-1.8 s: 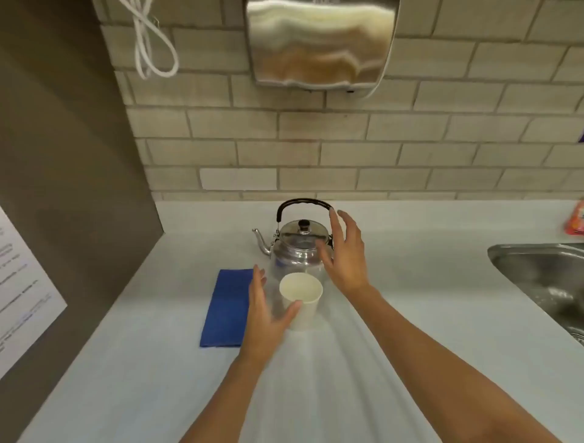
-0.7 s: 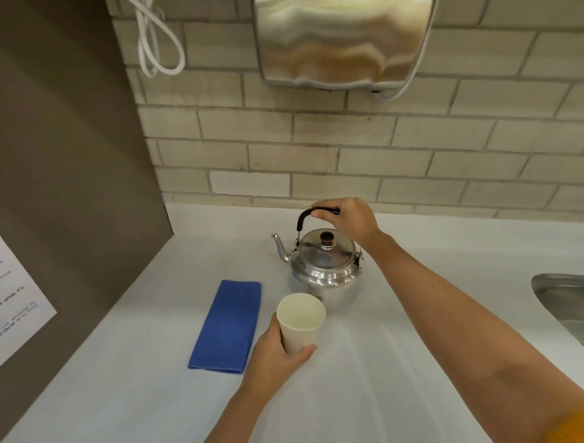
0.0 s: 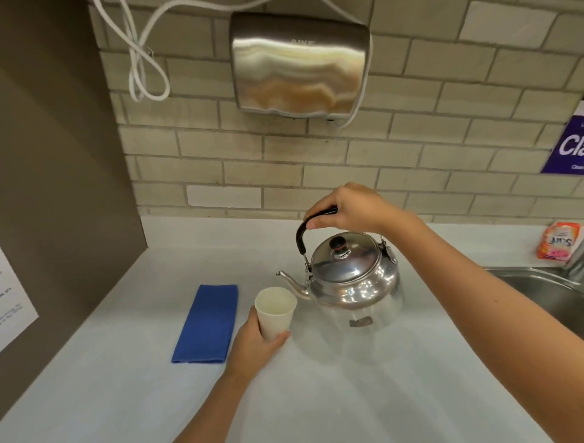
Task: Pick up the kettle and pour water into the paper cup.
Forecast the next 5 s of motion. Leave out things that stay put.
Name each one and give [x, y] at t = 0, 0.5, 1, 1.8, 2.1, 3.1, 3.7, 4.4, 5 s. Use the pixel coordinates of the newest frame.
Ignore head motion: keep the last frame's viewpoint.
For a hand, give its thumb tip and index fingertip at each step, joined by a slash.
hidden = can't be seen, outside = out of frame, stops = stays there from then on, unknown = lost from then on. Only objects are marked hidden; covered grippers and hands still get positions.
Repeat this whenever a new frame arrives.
steel kettle with black handle: [352, 279] [366, 278] [366, 273] [370, 275] [370, 275] [367, 277] [366, 276] [365, 277] [357, 272]
right hand: [305, 224]/[302, 217] [299, 241]/[298, 234] [294, 239]/[292, 232] [298, 241]/[296, 233] [297, 242]/[296, 234] [294, 244]/[293, 236] [292, 244]/[291, 236] [291, 245]/[290, 237] [321, 214]/[318, 210]

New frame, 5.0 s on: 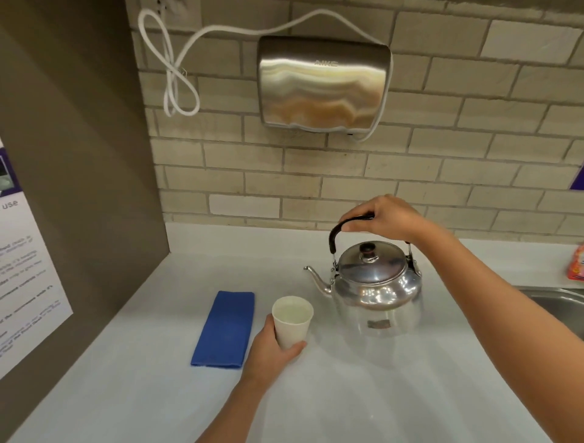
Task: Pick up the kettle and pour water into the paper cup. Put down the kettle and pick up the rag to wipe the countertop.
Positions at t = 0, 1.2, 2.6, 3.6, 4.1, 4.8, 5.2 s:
steel kettle with black handle: [375, 284] [299, 279] stops
folded blue rag: [225, 329] [225, 329] [273, 423] [364, 391] [374, 355] [376, 384] [357, 418]
left hand: [307, 343]/[285, 313] [307, 343]/[283, 313] [289, 395]/[264, 363] [369, 363]/[344, 338] [376, 334]/[358, 314] [380, 356]/[365, 331] [363, 386]/[347, 354]
right hand: [340, 226]/[336, 221] [305, 225]/[305, 210] [343, 351]/[342, 330] [402, 336]/[393, 319] [406, 321]/[399, 311] [398, 334]/[394, 317] [380, 337]/[376, 323]

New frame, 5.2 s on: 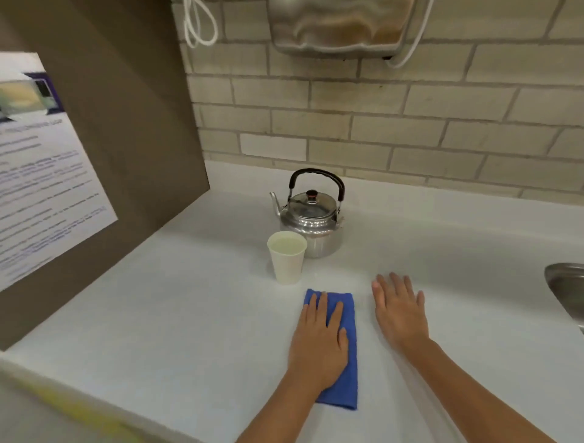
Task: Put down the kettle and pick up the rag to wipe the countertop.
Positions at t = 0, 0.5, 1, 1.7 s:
folded blue rag: [328, 348] [222, 299] [196, 251] [235, 258]
left hand: [342, 323]/[335, 293] [231, 280]/[218, 262] [206, 237]/[201, 222] [247, 246]/[247, 229]
right hand: [377, 286]/[380, 273] [329, 283]/[333, 271] [332, 262]/[341, 251] [337, 250]/[345, 240]

